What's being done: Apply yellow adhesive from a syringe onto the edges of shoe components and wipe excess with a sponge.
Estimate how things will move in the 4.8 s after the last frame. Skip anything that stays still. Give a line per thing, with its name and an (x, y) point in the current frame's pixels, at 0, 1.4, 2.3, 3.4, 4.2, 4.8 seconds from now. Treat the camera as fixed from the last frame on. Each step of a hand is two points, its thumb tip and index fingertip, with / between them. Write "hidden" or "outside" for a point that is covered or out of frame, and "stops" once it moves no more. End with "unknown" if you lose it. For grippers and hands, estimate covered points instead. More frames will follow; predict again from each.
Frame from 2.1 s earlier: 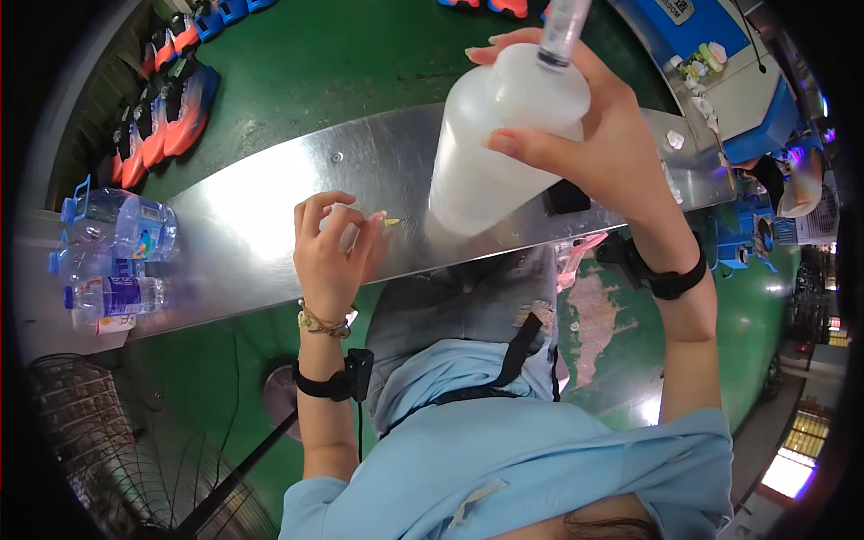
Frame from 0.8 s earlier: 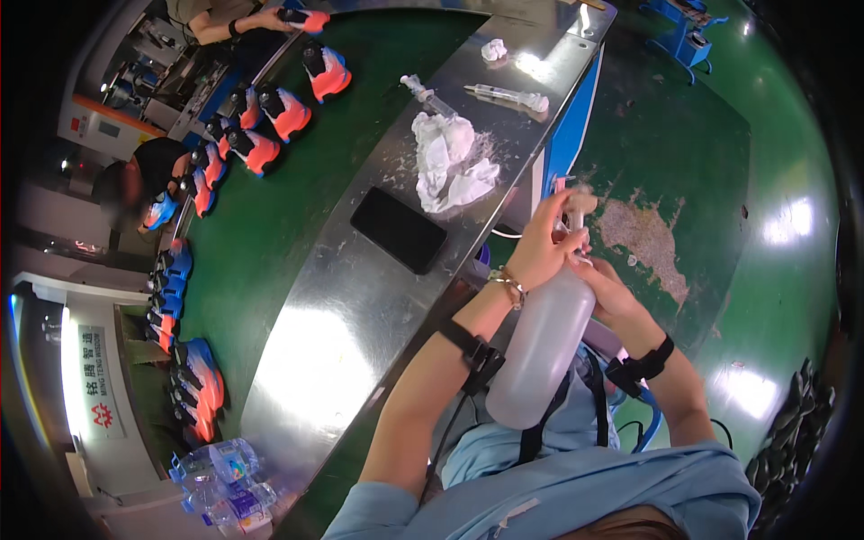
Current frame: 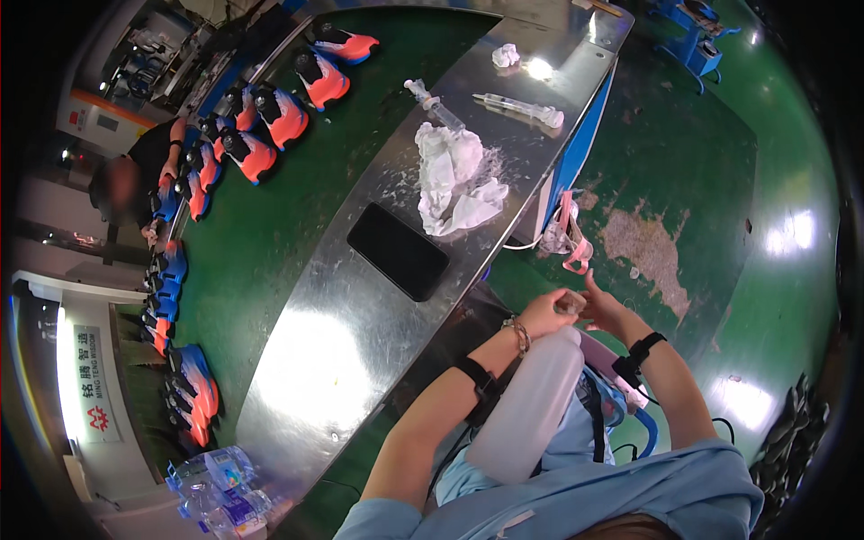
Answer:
white plastic bottle: (529, 405) (513, 416) (510, 423) stops
syringe with tan padded collar: (571, 304) (561, 317) stops
left hand: (575, 321)/(569, 293) (565, 338)/(562, 306) (558, 334)/(558, 307) (564, 342)/(555, 312) (557, 325)/(554, 312) (560, 326)/(557, 312)
right hand: (583, 275)/(566, 309) (562, 302)/(557, 290) (565, 290)/(561, 284) (555, 298)/(559, 304) (555, 301)/(558, 305) (560, 294)/(560, 302)

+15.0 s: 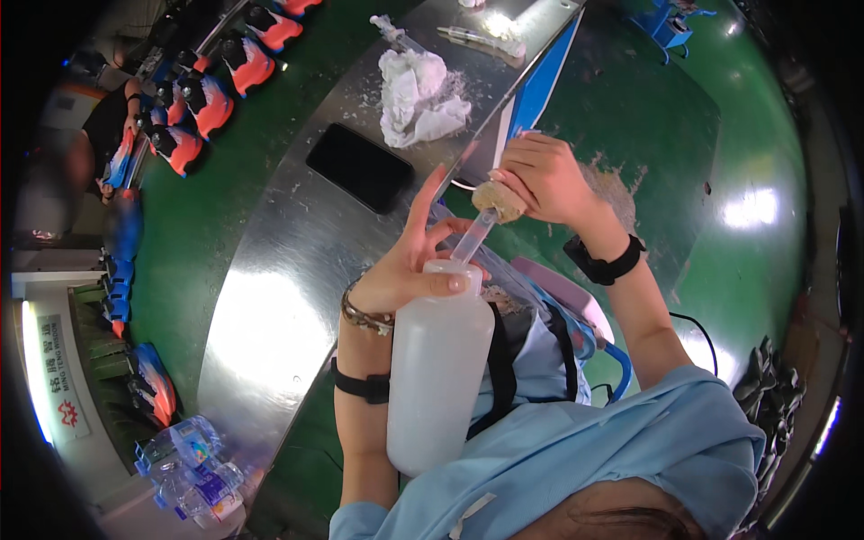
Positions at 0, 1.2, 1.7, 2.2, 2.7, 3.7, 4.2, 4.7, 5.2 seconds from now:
white plastic bottle: (439, 371) outside outside stops
syringe with tan padded collar: (495, 204) (572, 189) (542, 155) (516, 182) (482, 180) (490, 181) (487, 235) (396, 398) (429, 354)
left hand: (466, 279)/(446, 174) outside outside (441, 138)/(444, 127) (419, 131)/(427, 125) (416, 145)/(435, 143) (397, 182)/(400, 140) (327, 407)/(311, 400) (299, 335)/(285, 329)
right hand: (503, 175)/(507, 168) (585, 181)/(563, 185) (549, 168)/(540, 157) (528, 198)/(523, 181) (498, 203)/(492, 183) (506, 200)/(501, 190) (500, 257)/(489, 232) (426, 398)/(409, 384) (451, 368)/(439, 353)

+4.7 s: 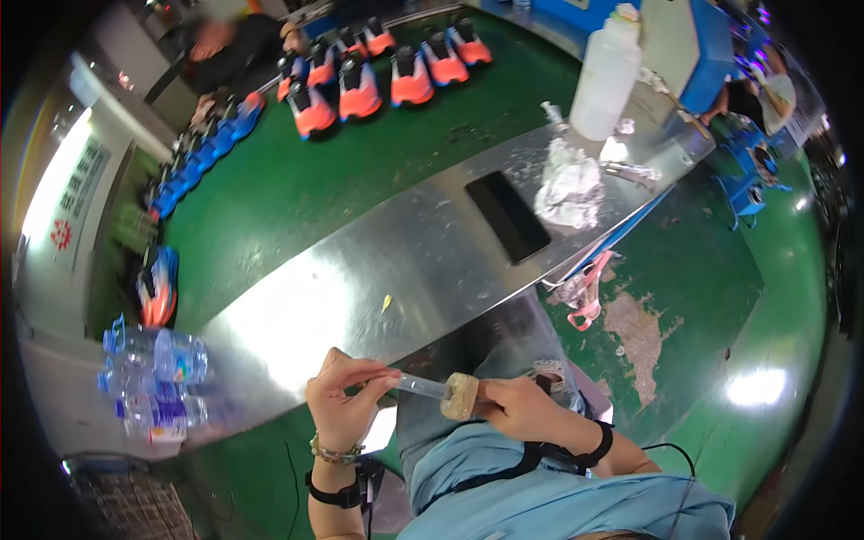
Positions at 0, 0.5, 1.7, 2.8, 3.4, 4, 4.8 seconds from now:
syringe with tan padded collar: (456, 396) (495, 374) (472, 379) (458, 359) (455, 375) (451, 348) (417, 353)
yellow needle tip: (386, 302) (383, 303) hidden (386, 319) (375, 312) (362, 305) (393, 315)
left hand: (391, 376)/(382, 362) (382, 309)/(373, 297) (379, 371)/(391, 361) (380, 308)/(402, 310) (366, 310)/(391, 324) (373, 307)/(396, 288) (399, 345)/(402, 305)
right hand: (476, 409)/(468, 391) (509, 392)/(503, 376) (496, 392)/(496, 379) (471, 382)/(464, 375) (469, 394)/(455, 378) (462, 367)/(446, 357) (437, 377)/(403, 408)

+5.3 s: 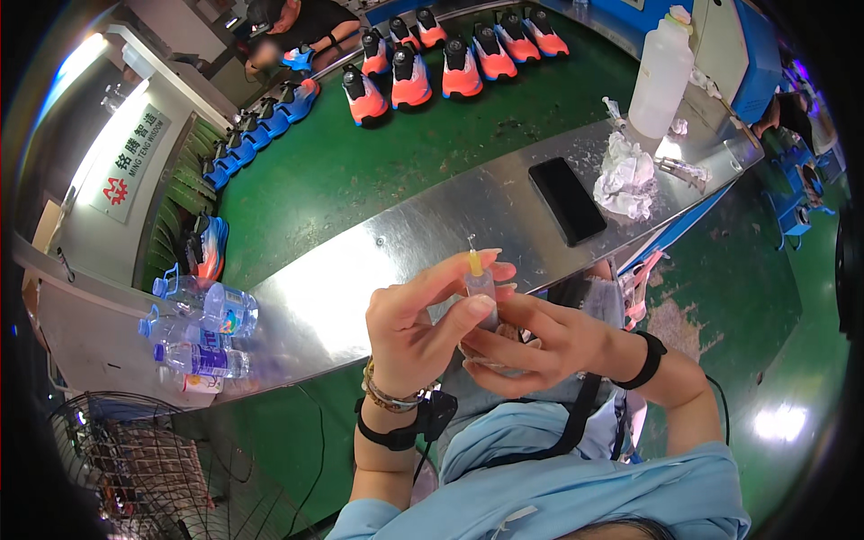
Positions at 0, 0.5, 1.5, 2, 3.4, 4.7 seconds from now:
syringe with tan padded collar: (486, 310) (487, 308) (491, 303) (490, 299) (674, 195) (651, 211)
yellow needle tip: (475, 262) (477, 264) (483, 275) (473, 255) (660, 156) (615, 162)
coral and blue sneaker: (460, 70) (460, 70) (460, 70) (460, 70) (460, 70) (408, 258)
left hand: (480, 293)/(483, 253) (485, 295)/(486, 254) (492, 300)/(493, 257) (490, 281)/(494, 241) (421, 107)/(431, 125) (320, 284)/(321, 260)
right hand: (495, 338)/(477, 360) (498, 337)/(481, 358) (487, 334)/(472, 354) (490, 330)/(476, 346) (679, 235)/(680, 206) (702, 247)/(672, 209)

